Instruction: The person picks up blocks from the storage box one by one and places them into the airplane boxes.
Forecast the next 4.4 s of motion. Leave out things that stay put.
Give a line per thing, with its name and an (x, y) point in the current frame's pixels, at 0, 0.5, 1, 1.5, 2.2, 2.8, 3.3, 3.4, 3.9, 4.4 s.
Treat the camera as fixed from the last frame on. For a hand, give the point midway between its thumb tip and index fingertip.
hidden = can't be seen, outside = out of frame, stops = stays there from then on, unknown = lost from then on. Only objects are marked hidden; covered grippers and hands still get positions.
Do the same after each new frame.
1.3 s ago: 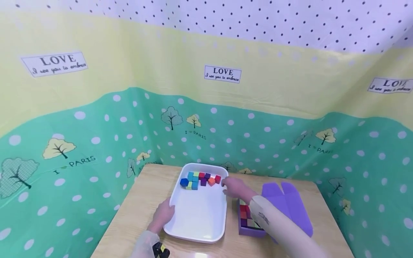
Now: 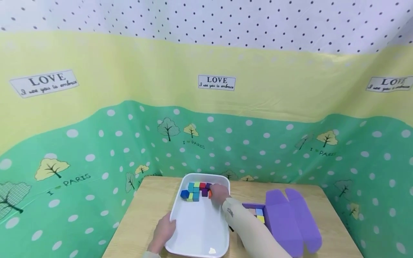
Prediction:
orange block: (210, 193) (214, 190) (235, 197) (247, 201) (245, 205) (245, 207) (244, 209) (244, 209) (244, 212) (244, 213)
right hand: (210, 196) (212, 195) (232, 200) (244, 203) (245, 209) (245, 211) (245, 215) (245, 214) (245, 218) (229, 204)

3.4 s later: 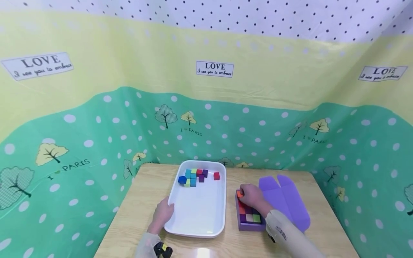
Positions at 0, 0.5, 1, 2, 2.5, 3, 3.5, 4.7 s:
red block: (216, 176) (216, 176) (216, 176) (213, 178) (211, 180) (225, 177) (245, 188) (247, 195)
right hand: (240, 199) (240, 202) (225, 190) (211, 181) (211, 182) (224, 179) (242, 192) (245, 197)

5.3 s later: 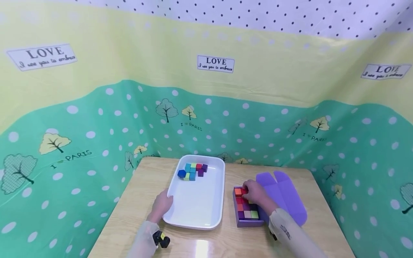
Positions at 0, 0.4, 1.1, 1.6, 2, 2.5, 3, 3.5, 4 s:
dark blue block: (181, 173) (181, 173) (181, 173) (181, 173) (181, 174) (187, 177) (197, 176) (225, 173) (249, 179)
right hand: (241, 195) (236, 189) (190, 184) (179, 183) (179, 183) (185, 182) (194, 179) (221, 175) (245, 181)

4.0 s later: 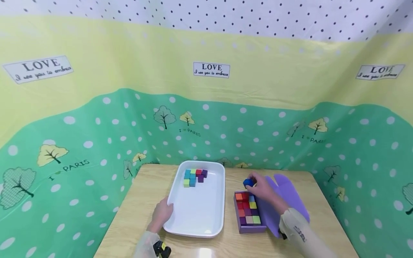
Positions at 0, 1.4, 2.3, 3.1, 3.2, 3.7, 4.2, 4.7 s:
dark blue block: (248, 183) (253, 196) stops
right hand: (245, 185) (250, 198) (249, 198) (248, 199) (247, 198) (214, 200) (192, 195) (189, 193)

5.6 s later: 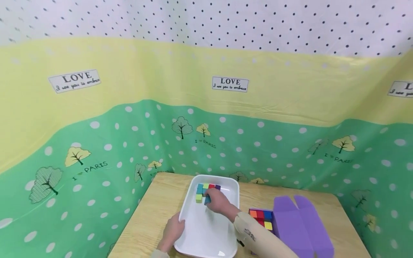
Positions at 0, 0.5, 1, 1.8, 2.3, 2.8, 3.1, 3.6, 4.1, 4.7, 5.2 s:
teal block: (208, 200) (241, 205) (256, 208) (257, 218) stops
white plastic tray: (209, 216) (209, 216) (209, 216) (209, 216) (209, 216) (209, 216) (209, 216) (209, 216) (209, 216) (209, 216) (208, 228)
left hand: (180, 218) (179, 216) (179, 215) (180, 217) (180, 217) (180, 217) (180, 217) (179, 217) (178, 221) stops
right hand: (204, 203) (237, 207) (252, 209) (254, 222) (251, 222) (253, 224) (254, 221) (250, 228) (249, 232) (248, 235) (246, 235)

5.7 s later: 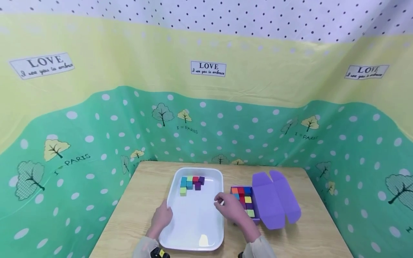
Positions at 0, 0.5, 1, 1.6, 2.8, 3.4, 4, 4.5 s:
dark purple block: (197, 186) (197, 186) (194, 185) hidden (224, 175) (242, 187) (241, 192) (241, 193)
right hand: (211, 205) (197, 192) (193, 191) (195, 194) (224, 180) (241, 191) (241, 196) (240, 198)

